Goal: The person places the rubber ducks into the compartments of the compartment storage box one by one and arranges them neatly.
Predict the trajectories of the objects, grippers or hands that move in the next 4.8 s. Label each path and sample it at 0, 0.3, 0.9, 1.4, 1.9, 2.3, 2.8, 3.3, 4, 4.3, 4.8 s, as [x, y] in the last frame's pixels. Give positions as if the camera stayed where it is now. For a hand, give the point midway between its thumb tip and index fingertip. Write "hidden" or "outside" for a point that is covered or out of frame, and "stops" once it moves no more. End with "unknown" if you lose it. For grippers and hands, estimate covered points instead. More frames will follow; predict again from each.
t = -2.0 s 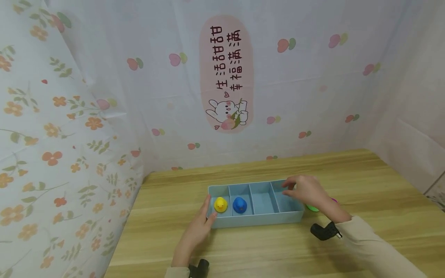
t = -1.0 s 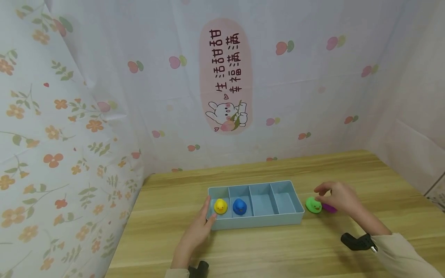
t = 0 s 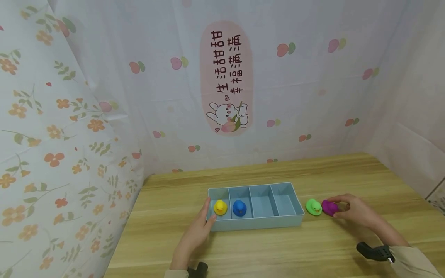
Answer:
purple rubber duck: [330, 208] [330, 207] [329, 207] [330, 205] [331, 202] [328, 199] [324, 197] [317, 195] [308, 194] [302, 193] [287, 193]
right hand: [333, 210] [332, 211] [333, 210] [334, 209] [335, 204] [333, 201] [329, 198] [321, 196] [311, 196] [304, 195] [290, 195]

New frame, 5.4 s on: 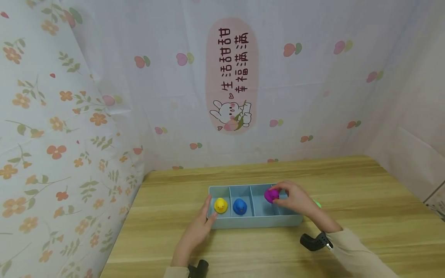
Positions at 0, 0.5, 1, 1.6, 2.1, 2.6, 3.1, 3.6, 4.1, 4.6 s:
purple rubber duck: [272, 195] [266, 197] [262, 201] [260, 204] stops
right hand: [275, 198] [268, 200] [264, 203] [263, 206] [263, 208] [268, 201] [273, 197] [289, 195] [305, 199] [315, 205]

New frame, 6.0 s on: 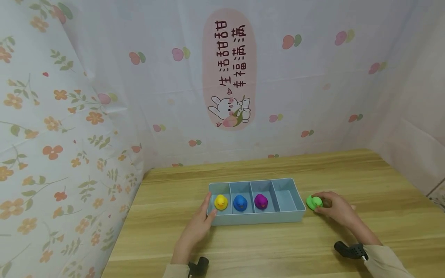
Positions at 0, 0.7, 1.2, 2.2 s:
green rubber duck: [314, 202] [315, 198] [314, 194] [303, 189]
right hand: [316, 204] [318, 199] [317, 194] [307, 190]

